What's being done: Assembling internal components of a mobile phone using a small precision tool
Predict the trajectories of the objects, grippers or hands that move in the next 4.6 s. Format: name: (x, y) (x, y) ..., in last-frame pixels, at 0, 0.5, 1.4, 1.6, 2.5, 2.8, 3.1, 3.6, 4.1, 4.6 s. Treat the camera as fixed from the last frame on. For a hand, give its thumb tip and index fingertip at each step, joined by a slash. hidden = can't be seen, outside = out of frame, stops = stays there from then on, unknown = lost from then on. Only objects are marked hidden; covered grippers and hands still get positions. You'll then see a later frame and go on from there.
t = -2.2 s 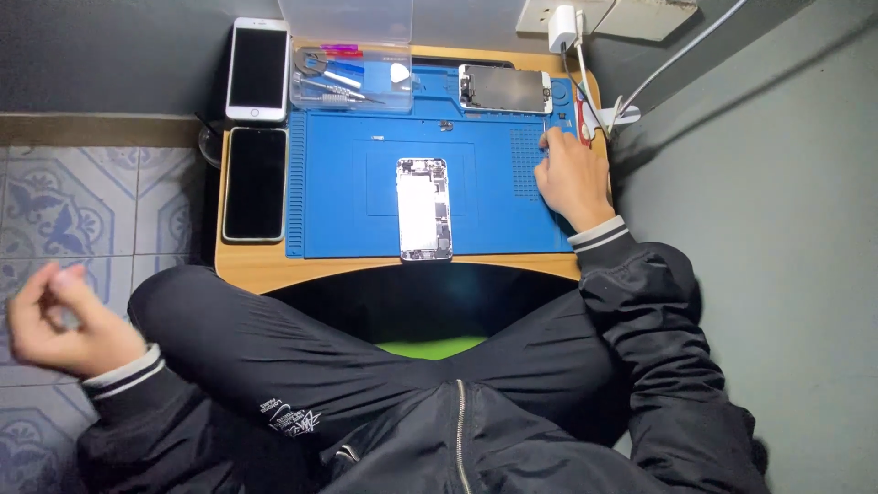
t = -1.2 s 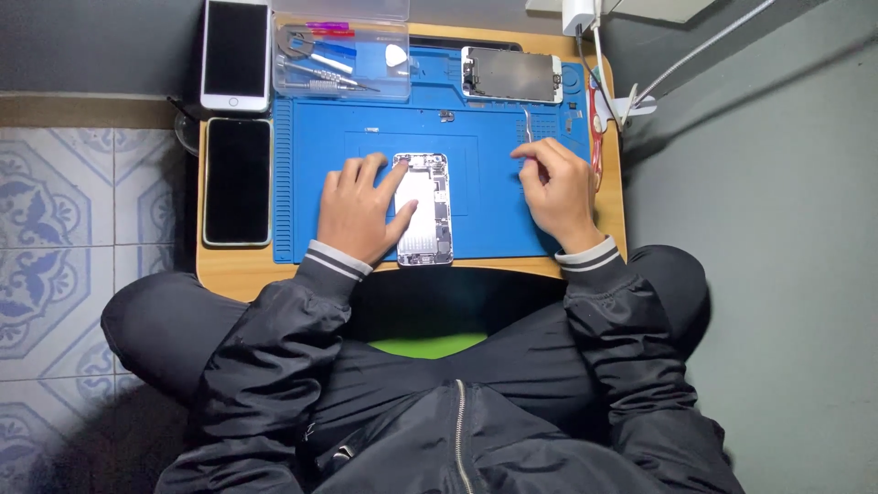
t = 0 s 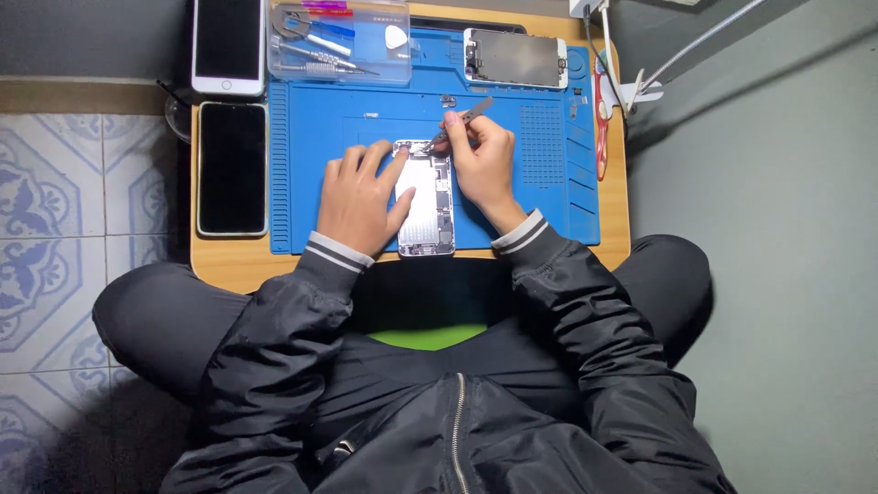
metal tweezers: (460, 122) (454, 123) (455, 122) (454, 122) (460, 120) (459, 121) (460, 122) (455, 124) (457, 140) (446, 145)
left hand: (410, 187)/(405, 153) (411, 186)/(406, 153) (411, 188)/(406, 152) (411, 187)/(407, 151) (410, 184)/(398, 151) (411, 184)/(395, 151) (410, 184)/(395, 150) (408, 182)/(403, 148) (405, 185)/(398, 149) (399, 167)/(395, 149)
right hand: (448, 115)/(439, 133) (441, 116)/(434, 133) (444, 115)/(434, 132) (443, 115)/(433, 132) (449, 107)/(436, 125) (448, 110)/(434, 130) (448, 111)/(434, 131) (445, 113)/(433, 134) (437, 130)/(435, 136) (432, 144)/(426, 140)

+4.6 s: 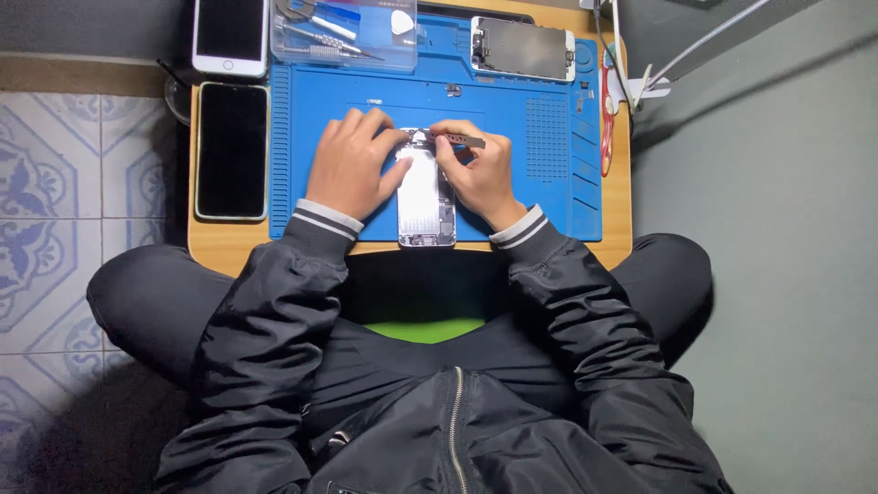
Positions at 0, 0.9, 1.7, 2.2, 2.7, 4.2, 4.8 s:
metal tweezers: (453, 137) (448, 141) (452, 138) (452, 138) (463, 135) (493, 102) (391, 69)
left hand: (403, 158)/(400, 139) (397, 138)/(398, 135) (397, 136)/(400, 133) (400, 136)/(400, 132) (403, 137)/(405, 130) stops
right hand: (439, 135)/(432, 131) (435, 137)/(426, 132) (438, 134)/(429, 129) (437, 134)/(427, 128) (446, 128)/(437, 123) (468, 99)/(467, 101) (374, 73)/(375, 73)

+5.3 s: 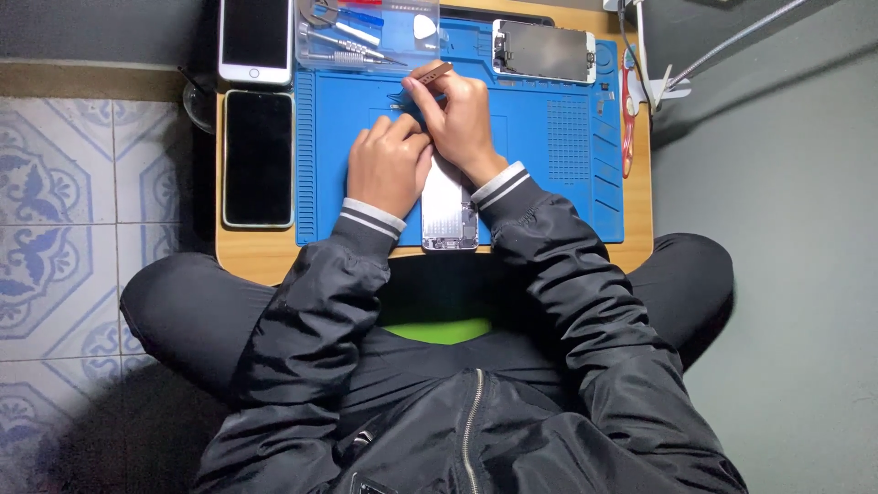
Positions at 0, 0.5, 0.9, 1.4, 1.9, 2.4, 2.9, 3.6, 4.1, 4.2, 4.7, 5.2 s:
metal tweezers: (423, 81) (476, 97) (428, 81) (527, 135) (456, 85) (428, 76) (419, 64) (420, 65) (510, 112) (514, 122) (482, 135) (478, 138)
right hand: (408, 83)/(409, 90) (458, 99)/(455, 99) (411, 85)/(410, 86) (508, 123)/(498, 135) (442, 87)/(438, 93) (414, 78)/(418, 92) (402, 69)/(402, 68) (405, 70)/(407, 73) (491, 106)/(483, 111) (498, 112)/(490, 119) (465, 129)/(464, 128) (463, 133)/(461, 133)

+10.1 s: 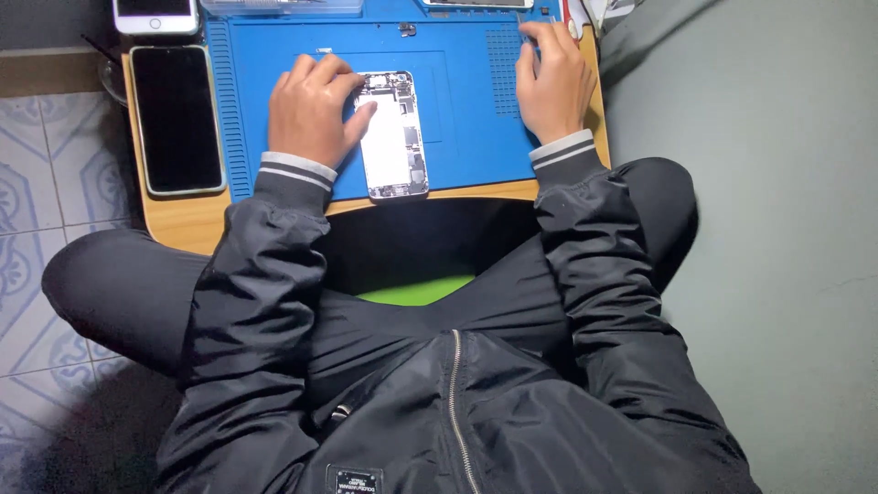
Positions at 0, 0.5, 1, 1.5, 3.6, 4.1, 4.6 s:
right hand: (526, 47)/(523, 30) (525, 59)/(520, 41) (525, 55)/(518, 46) (527, 58)/(524, 54) (379, 10)/(395, 8) unknown

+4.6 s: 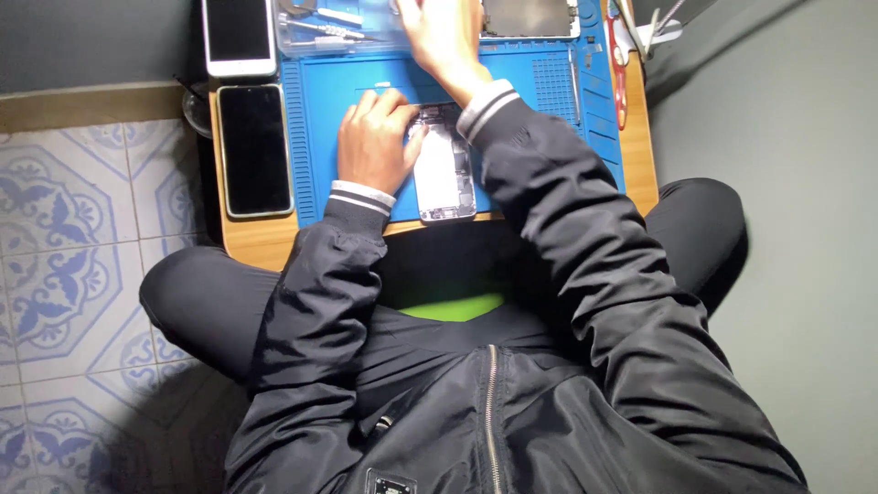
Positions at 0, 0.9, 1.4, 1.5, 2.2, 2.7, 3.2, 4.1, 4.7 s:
small blue screwdriver: hidden (494, 82) (457, 80) (447, 81) (438, 90) stops
right hand: outside (490, 97)/(493, 58) (447, 98)/(463, 51) (440, 97)/(453, 51) (434, 106)/(441, 63) (435, 105)/(438, 64) (430, 112)/(425, 75) (429, 90)/(422, 76) (425, 92)/(432, 83)

